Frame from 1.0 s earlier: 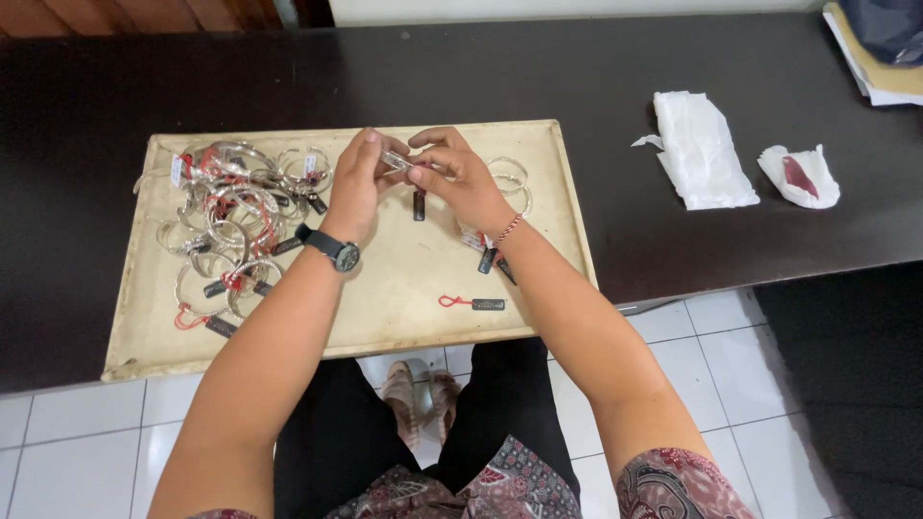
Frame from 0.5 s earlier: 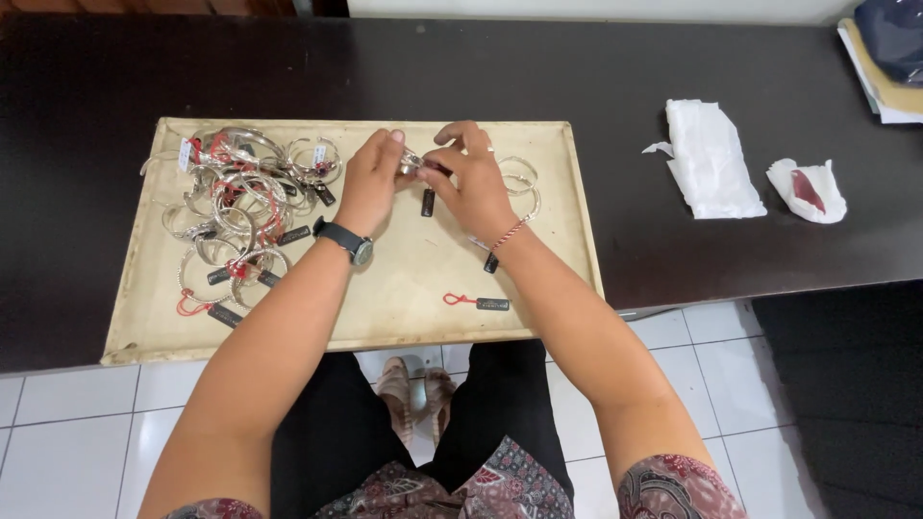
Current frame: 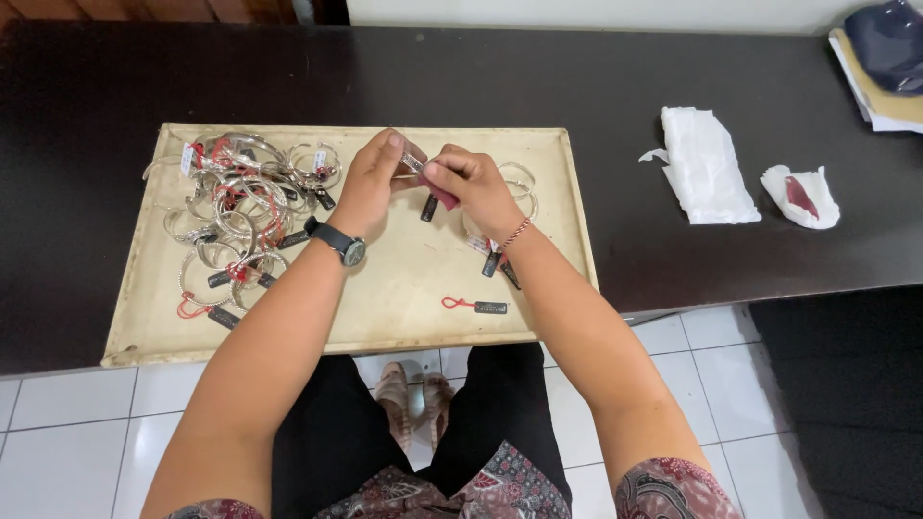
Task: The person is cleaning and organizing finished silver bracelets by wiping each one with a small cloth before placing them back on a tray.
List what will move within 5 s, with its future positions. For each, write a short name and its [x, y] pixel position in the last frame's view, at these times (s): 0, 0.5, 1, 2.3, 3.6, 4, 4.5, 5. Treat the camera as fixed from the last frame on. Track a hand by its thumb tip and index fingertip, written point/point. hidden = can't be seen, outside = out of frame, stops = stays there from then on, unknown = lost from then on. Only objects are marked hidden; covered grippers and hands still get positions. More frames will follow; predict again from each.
silver bracelet with black tag: [415, 164] [420, 170] [412, 166] [422, 165] [416, 183] [414, 181] [414, 189] [408, 166]
small maroon polishing cloth: [443, 187] [445, 190] [440, 188] [442, 154] [451, 156] [432, 159] [429, 176] [414, 172]
left hand: [396, 130]/[414, 156] [405, 138]/[412, 160] [401, 136]/[406, 158] [406, 130]/[413, 147] [408, 139]/[416, 176] [424, 159]/[420, 177] [410, 144]/[420, 180] [391, 129]/[417, 161]
right hand: [424, 168]/[428, 189] [425, 153]/[436, 188] [422, 164]/[435, 184] [432, 157]/[439, 155] [441, 171]/[441, 138] [429, 173]/[430, 129] [435, 167]/[435, 149] [422, 157]/[428, 169]

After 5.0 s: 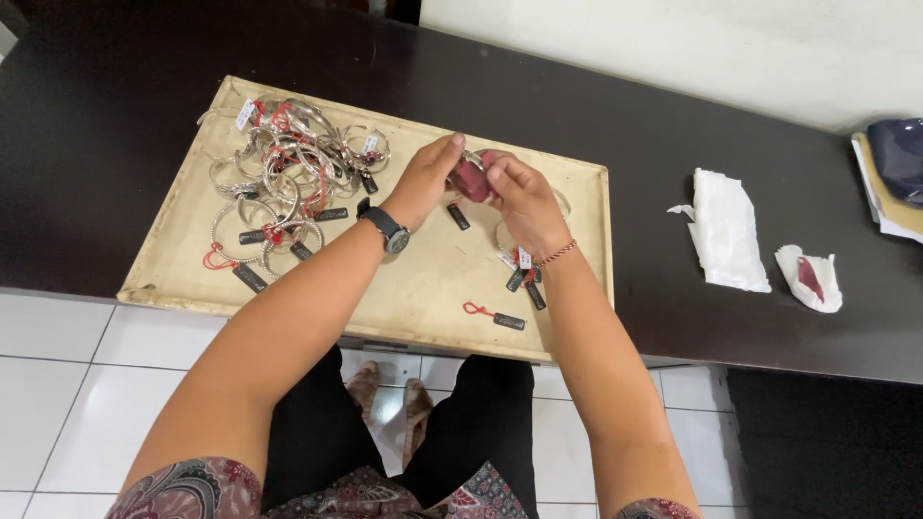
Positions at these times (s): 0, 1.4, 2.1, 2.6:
left hand: [460, 133]/[474, 168] [461, 137]/[454, 161] [461, 128]/[440, 161] [459, 136]/[438, 164]
right hand: [486, 165]/[487, 177] [464, 183]/[470, 191] [482, 166]/[485, 186] [472, 174]/[487, 198]

